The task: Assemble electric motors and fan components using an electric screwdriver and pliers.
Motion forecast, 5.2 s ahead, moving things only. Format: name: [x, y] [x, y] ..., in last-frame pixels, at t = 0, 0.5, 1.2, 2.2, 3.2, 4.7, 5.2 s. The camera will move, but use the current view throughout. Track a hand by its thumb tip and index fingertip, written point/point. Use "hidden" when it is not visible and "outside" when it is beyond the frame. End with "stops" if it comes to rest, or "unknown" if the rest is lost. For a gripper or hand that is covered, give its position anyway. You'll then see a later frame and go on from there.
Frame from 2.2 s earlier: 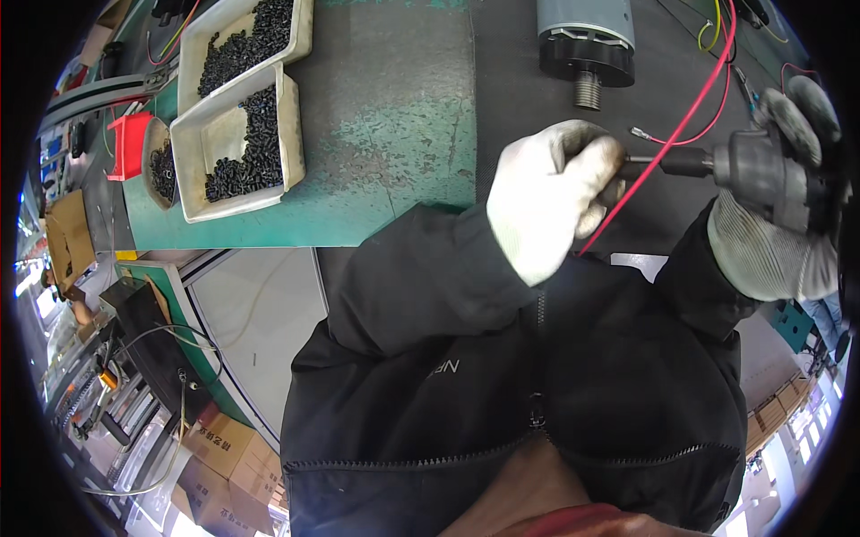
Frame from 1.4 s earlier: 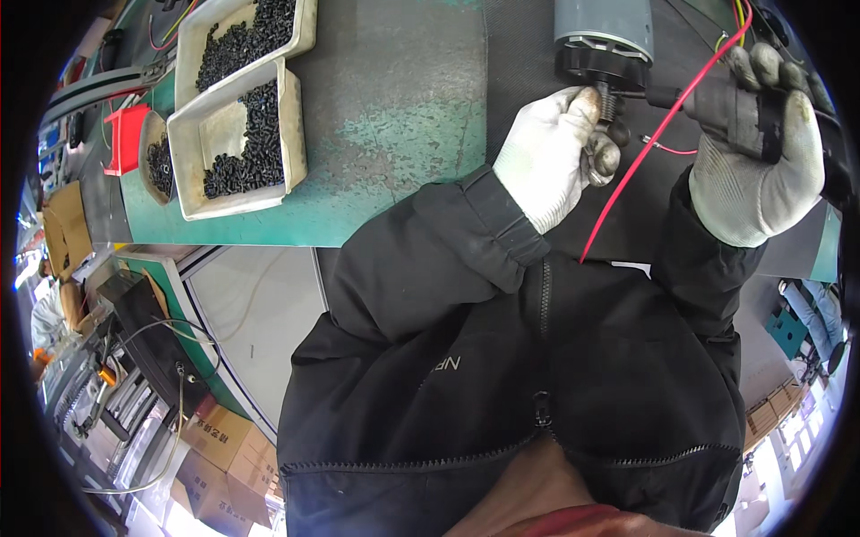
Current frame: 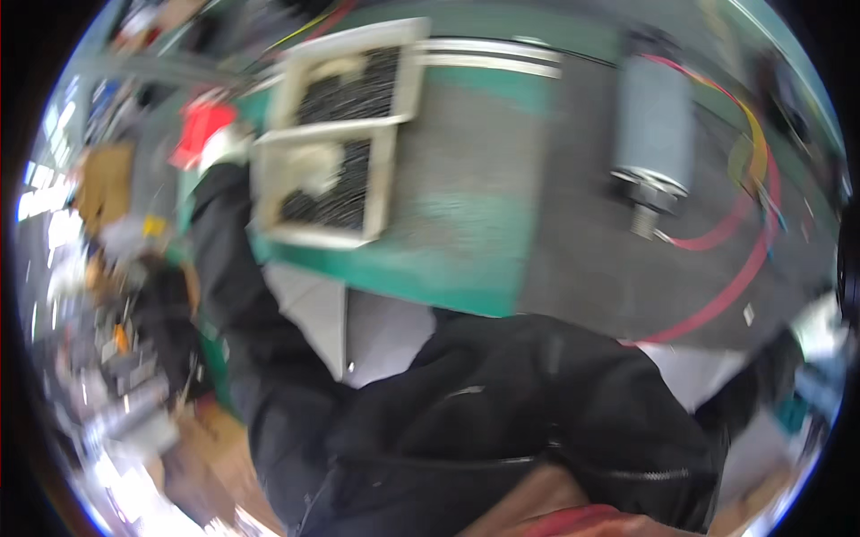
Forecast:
blue-handled pliers: [770, 208] [775, 230] [781, 265] [726, 243] [728, 245] [765, 179] [725, 155]
left hand: [254, 129]/[247, 129] [249, 124]/[235, 135] [242, 126]/[231, 127] [640, 222]/[640, 196] [671, 202]/[655, 177] [626, 213]/[640, 230] [643, 106]/[610, 111]

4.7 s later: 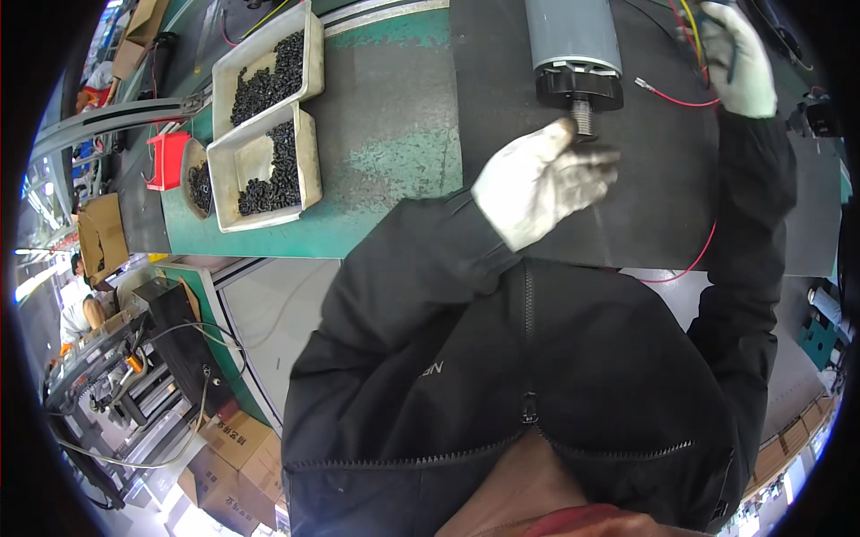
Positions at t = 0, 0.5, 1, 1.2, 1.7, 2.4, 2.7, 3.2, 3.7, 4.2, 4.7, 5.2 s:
grey cylindrical motor with black fan: [574, 38] [574, 38] [618, 68] [685, 98] [674, 160] [665, 169] [669, 61] outside hidden hidden hidden hidden
blue-handled pliers: [726, 47] [668, 32] [753, 87] [823, 182] [829, 234] [785, 206] [777, 202] stops
left hand: [559, 114]/[591, 134] outside/[508, 12] [677, 7]/outside [685, 225]/outside [681, 303]/[724, 165] [693, 294]/[733, 145] [659, 68]/[631, 11] [664, 202]/[660, 180] [664, 182]/[689, 168] [667, 199]/[677, 186] [633, 164]/[626, 151] [618, 163]/[585, 115]
right hand: [717, 11]/outside [662, 2]/outside [744, 123]/[704, 54] [825, 213]/[796, 90] [834, 188]/[788, 78] [757, 182]/[774, 153] [685, 73]/[671, 43] unknown

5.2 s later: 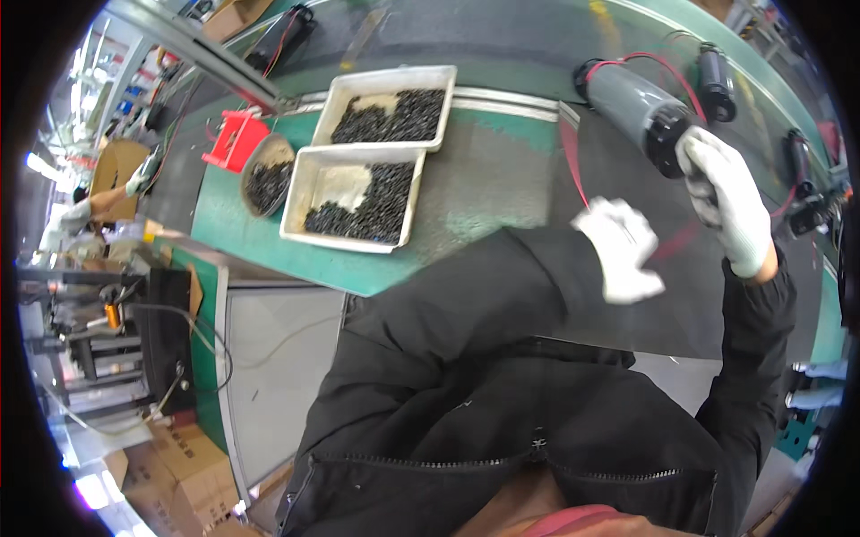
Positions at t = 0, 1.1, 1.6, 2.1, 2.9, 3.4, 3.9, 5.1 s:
grey cylindrical motor with black fan: [638, 110] [637, 54] [623, 67] [638, 141] [644, 168] [644, 168] [644, 168] [638, 198]
grey and black power screwdriver: [810, 217] [810, 217] [810, 217] [810, 217] [810, 217] [807, 200] [775, 250] [722, 237]
left hand: [651, 264]/[632, 228] [612, 120]/[598, 114] [684, 288]/[678, 274] [628, 266]/[612, 200] [395, 96]/[385, 88] [398, 78]/[403, 77] [639, 188]/[664, 218] [621, 243]/[640, 252]
right hand: [694, 145]/[699, 177] outside/[676, 19] [687, 20]/[681, 43] [669, 217]/[661, 240] [819, 285]/[815, 260] [784, 208]/[784, 189] [839, 276]/[840, 253] [786, 245]/[762, 193]

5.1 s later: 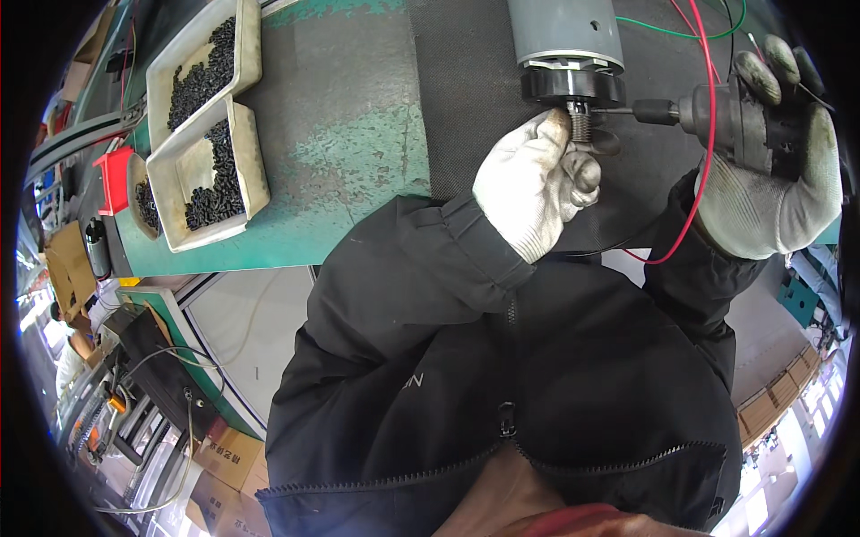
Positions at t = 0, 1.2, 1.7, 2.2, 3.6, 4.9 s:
grey cylindrical motor with black fan: [567, 38] [562, 10] [562, 10] [562, 10] [577, 40] [573, 29]
grey and black power screwdriver: [742, 121] hidden [784, 171] hidden [733, 120] hidden
left hand: [549, 110]/[587, 116] [206, 135]/[191, 142] [202, 142]/[184, 148] [599, 167]/[608, 132] [561, 117]/[596, 123] [575, 152]/[549, 132]

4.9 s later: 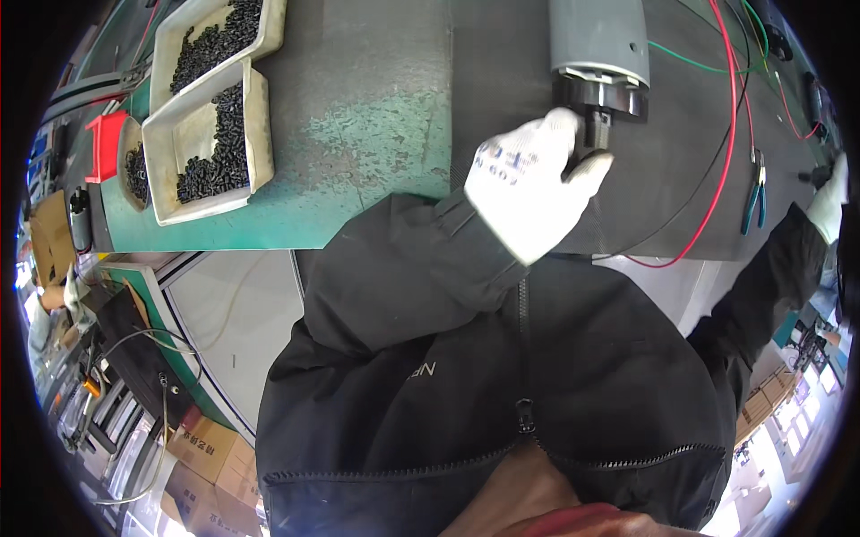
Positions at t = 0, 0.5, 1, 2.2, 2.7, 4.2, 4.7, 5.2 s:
grey cylindrical motor with black fan: [599, 47] [622, 38] [622, 38] [622, 38] [603, 51] [690, 192] [659, 228] [716, 78]
blue-handled pliers: [757, 192] [773, 189] [786, 247] hidden hidden hidden [752, 157] [756, 173]
left hand: [599, 163]/[576, 140] [134, 166]/[129, 170] [141, 114]/[133, 118] [687, 22]/[673, 10] outside [697, 321]/[799, 269] [687, 393]/[786, 264] [735, 124]/outside

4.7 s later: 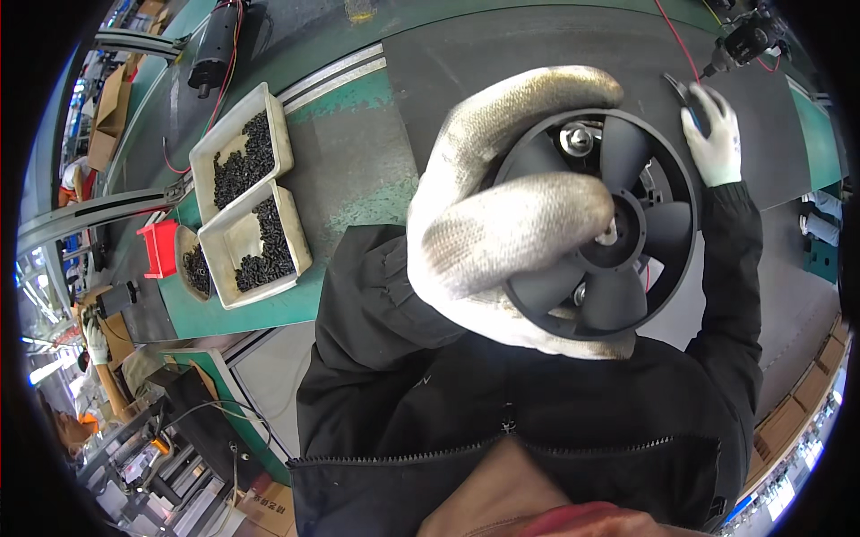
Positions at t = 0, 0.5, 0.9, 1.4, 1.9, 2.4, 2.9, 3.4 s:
grey cylindrical motor with black fan: [598, 222] [611, 57] outside outside stops
grey cylindrical motor with black fan: [215, 47] [215, 47] [215, 47] [194, 52] [229, 13] [432, 4] [457, 79] [457, 79]
left hand: [607, 345]/[612, 199] [614, 99]/[529, 17] [599, 225]/[593, 200] [577, 182]/[586, 170] [572, 192]/[567, 178] [611, 161]/[573, 138] [230, 146]/[227, 139] [233, 147]/[232, 146]
right hand: [692, 109]/[699, 83] [594, 92]/[589, 76] outside [195, 75]/[212, 78] outside [470, 1]/[526, 16] [518, 202]/[498, 185] [761, 45]/[761, 34]

